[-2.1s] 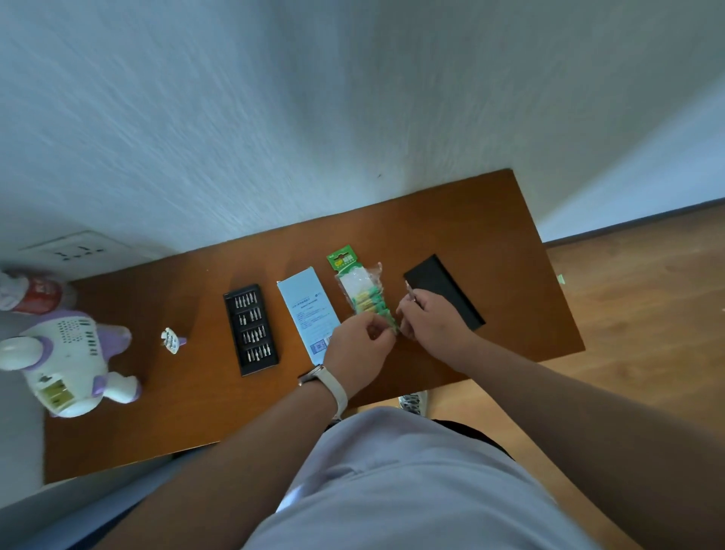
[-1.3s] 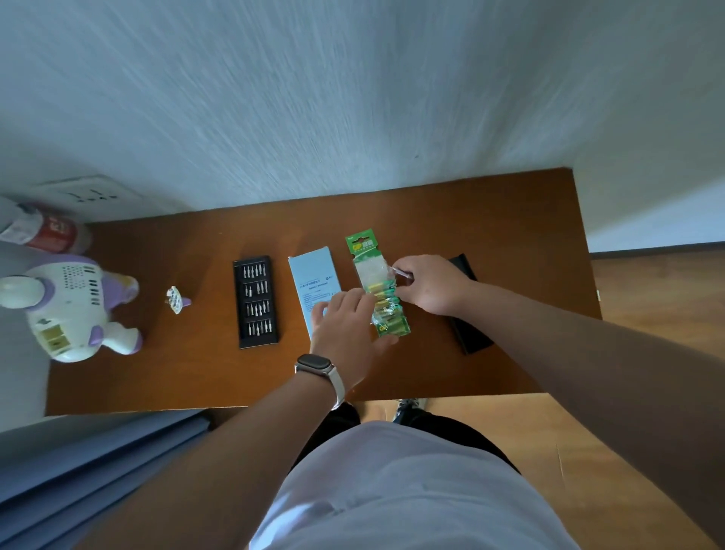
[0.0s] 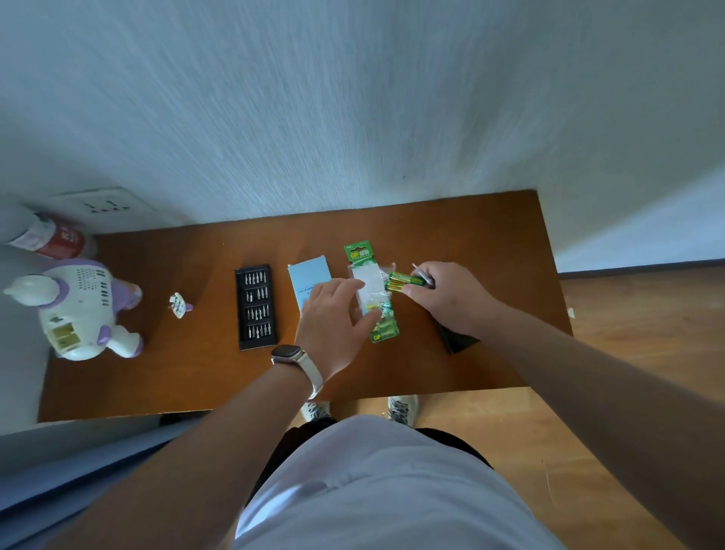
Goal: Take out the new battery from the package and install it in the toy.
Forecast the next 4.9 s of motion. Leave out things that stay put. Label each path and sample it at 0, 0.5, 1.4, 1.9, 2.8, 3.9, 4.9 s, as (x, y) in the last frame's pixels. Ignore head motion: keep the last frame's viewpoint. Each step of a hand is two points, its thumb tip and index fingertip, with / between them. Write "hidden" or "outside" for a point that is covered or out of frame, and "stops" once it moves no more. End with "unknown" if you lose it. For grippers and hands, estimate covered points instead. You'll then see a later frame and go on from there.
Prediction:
silver screwdriver: (424, 276) (345, 275) (103, 313) (86, 318) (71, 325) (294, 320) (401, 298)
pair of green batteries: (402, 282) (313, 278) (74, 328) (51, 336) (62, 331) stops
left hand: (376, 310)/(362, 288) (298, 290)/(300, 284) (73, 333)/(70, 328) (32, 346)/(23, 338) (64, 343)/(57, 331) (229, 341)/(227, 318) (372, 341)/(374, 322)
right hand: (402, 283)/(413, 292) (311, 285)/(318, 292) (82, 325)/(69, 335) (78, 339)/(66, 333) (60, 340)/(60, 327) (279, 317)/(292, 335) (394, 304)/(387, 299)

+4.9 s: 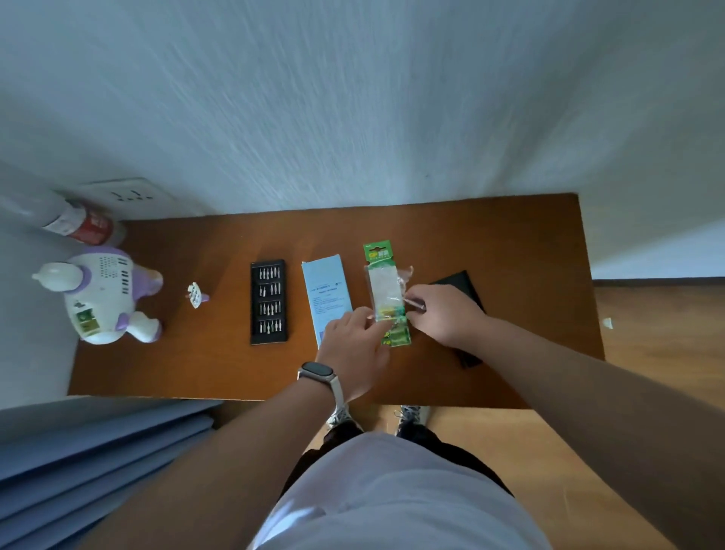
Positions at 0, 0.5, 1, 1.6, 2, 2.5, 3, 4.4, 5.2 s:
silver screwdriver: (415, 304) (408, 303) (401, 301) (445, 287) (453, 279) (357, 280) (182, 304) (81, 319) (90, 320)
pair of green batteries: (391, 314) (389, 307) (393, 303) (428, 287) (419, 274) (316, 276) (143, 300) (56, 326) (73, 326)
left hand: (381, 347)/(385, 326) (385, 352)/(389, 320) (385, 350)/(388, 318) (388, 332)/(389, 306) (417, 294)/(408, 260) (303, 281)/(303, 268) (138, 305)/(127, 295) (53, 340)/(44, 323) (71, 337)/(64, 327)
right hand: (407, 310)/(401, 303) (395, 315)/(393, 305) (391, 310)/(393, 304) (430, 295)/(439, 304) (419, 283)/(428, 292) (320, 288)/(339, 296) (153, 314)/(171, 326) (58, 336)/(61, 330) (80, 336)/(71, 332)

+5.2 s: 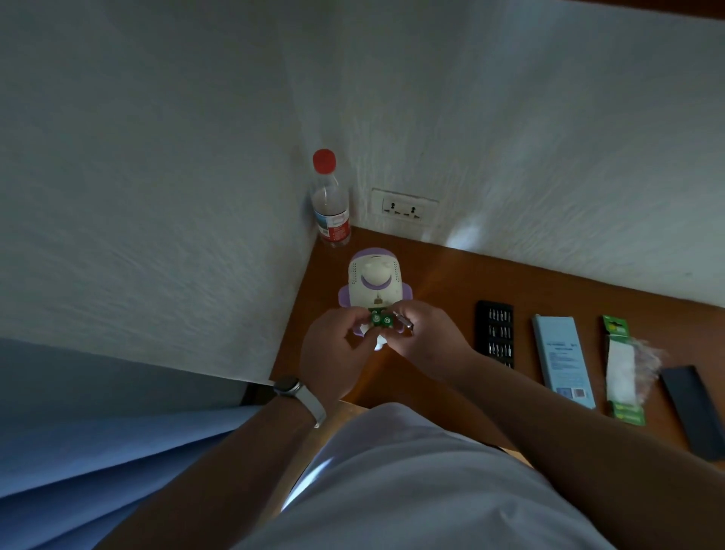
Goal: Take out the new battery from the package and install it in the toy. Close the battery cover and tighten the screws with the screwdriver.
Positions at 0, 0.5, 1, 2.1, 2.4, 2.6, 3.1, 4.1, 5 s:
white battery cover with purple tail: hidden hidden hidden (422, 315) (429, 316) (432, 322) (410, 341) (383, 317) (381, 320)
silver screwdriver: (403, 320) (403, 319) (426, 322) (438, 312) (455, 318) (465, 324) (450, 342) (418, 309) (411, 313)
left hand: (376, 330)/(367, 318) (378, 336)/(365, 323) (373, 335)/(362, 320) (391, 331)/(353, 295) (387, 335)/(354, 300) (377, 343)/(348, 311) (407, 344)/(418, 327) (372, 310)/(373, 307) (369, 315)/(368, 312)
right hand: (381, 331)/(384, 326) (379, 331)/(380, 320) (409, 326)/(406, 316) (427, 317)/(438, 327) (434, 320)/(443, 332) (437, 326)/(441, 333) (416, 340)/(408, 355) (391, 314)/(392, 310) (391, 319)/(394, 322)

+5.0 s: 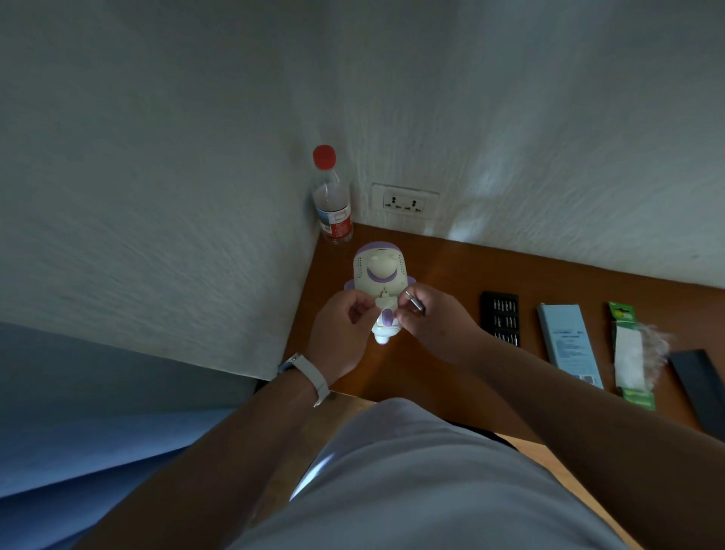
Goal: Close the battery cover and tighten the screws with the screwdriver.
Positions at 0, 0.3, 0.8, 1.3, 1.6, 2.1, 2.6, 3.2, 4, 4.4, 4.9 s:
white and purple toy: (381, 284) (381, 284) (377, 284) (379, 284) (379, 286) (377, 285) (376, 285) (380, 285) (407, 291) (465, 282) (462, 282)
white battery cover with purple tail: (386, 312) (391, 309) (386, 308) (386, 311) (387, 312) (384, 312) (384, 312) (385, 310) (414, 314) (483, 308) (482, 308)
silver screwdriver: (416, 304) (418, 301) (414, 297) (413, 287) (415, 287) (412, 287) (408, 288) (418, 299) (522, 378) (524, 347) (566, 355)
left hand: (375, 308)/(373, 305) (378, 309)/(377, 307) (376, 311)/(372, 296) (379, 298)/(370, 300) (379, 296)/(360, 270) (376, 297)/(358, 262) (377, 296)/(356, 266) (378, 309)/(361, 281) (420, 368)/(404, 344) (495, 316)/(435, 290) (485, 317)/(437, 292)
right hand: (396, 311)/(400, 313) (401, 312)/(396, 297) (394, 304)/(391, 295) (388, 298)/(394, 296) (387, 296)/(398, 275) (383, 296)/(394, 267) (385, 297)/(397, 271) (398, 304)/(400, 286) (514, 378)/(511, 385) (511, 347)/(508, 329) (555, 356)/(557, 344)

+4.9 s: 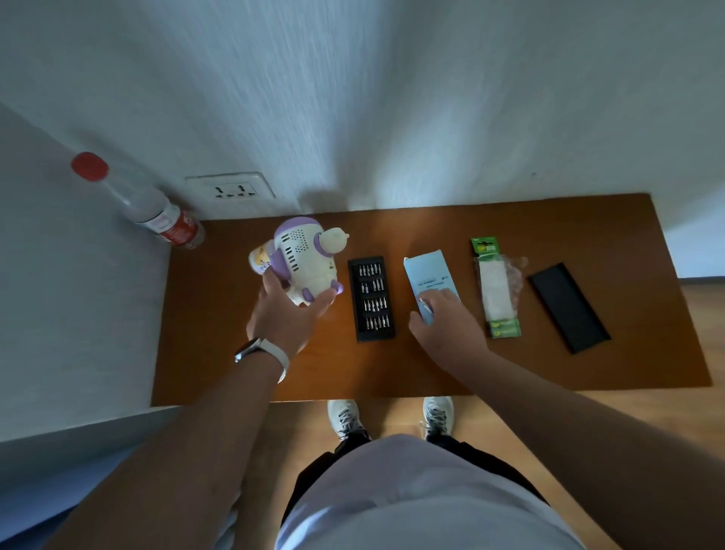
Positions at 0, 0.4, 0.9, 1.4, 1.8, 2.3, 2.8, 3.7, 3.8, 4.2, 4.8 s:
white battery cover with purple tail: (332, 282) (332, 296) (331, 298) (330, 299) (330, 299) (330, 299) (330, 299) hidden hidden hidden hidden
silver screwdriver: (426, 306) (445, 324) (464, 324) (489, 309) (476, 311) (463, 307) (460, 311) (439, 305) (428, 304) (402, 305) (371, 310)
light blue box: (434, 289) (428, 296) (445, 300) (467, 287) (451, 289) (442, 286) (438, 285) (439, 273) stops
tiny screw: hidden hidden hidden (421, 332) (421, 332) (421, 332) (418, 322) (409, 293) (400, 293) (369, 296) (356, 304)
left hand: (333, 291)/(286, 278) (334, 305)/(292, 286) (330, 304)/(288, 287) (372, 323)/(366, 316) (414, 327)/(415, 322) (415, 322)/(416, 327) (419, 317)/(417, 321) (402, 297)/(409, 289) (396, 295)/(400, 287) (364, 298)/(367, 289) (354, 304)/(352, 294)
right hand: (413, 311)/(419, 296) (417, 331)/(449, 300) (436, 335)/(464, 307) (463, 323)/(488, 294) (453, 325)/(474, 295) (443, 322)/(465, 293) (444, 317)/(460, 292) (431, 303)/(421, 308) (418, 304)/(408, 307) (389, 302)/(378, 313) (368, 314)/(373, 321)

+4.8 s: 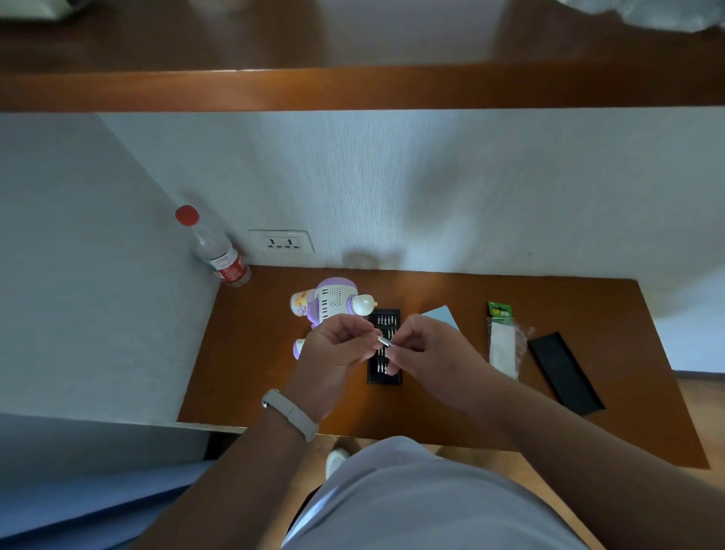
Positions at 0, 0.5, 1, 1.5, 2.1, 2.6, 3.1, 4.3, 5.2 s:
white and purple toy: (334, 307) (334, 307) (335, 316) (334, 317) (330, 310) (328, 291) (333, 294) (332, 303) (347, 304)
white battery cover with purple tail: hidden hidden (352, 341) (352, 344) (349, 335) (355, 324) (365, 342) (367, 357) (378, 354)
silver screwdriver: (389, 344) (376, 338) (383, 331) (400, 322) (398, 320) (413, 312) (421, 323) (414, 341) (423, 330)
tiny screw: (377, 337) (366, 330) (371, 321) (388, 312) (379, 310) (375, 297) (373, 313) (370, 333) (384, 326)
left hand: (374, 339)/(374, 329) (369, 341)/(367, 323) (331, 313)/(312, 306) (348, 322)/(323, 311) (338, 312)/(331, 310) (335, 299)/(328, 284) (341, 317)/(333, 286) (347, 330)/(319, 295) (362, 328)/(342, 292)
right hand: (385, 347)/(389, 352) (375, 342)/(375, 341) (386, 336)/(388, 340) (403, 330)/(402, 331) (403, 322)/(394, 323) (408, 315)/(412, 313) (410, 322)/(404, 325) (404, 351)/(412, 340) (413, 333)/(410, 331)

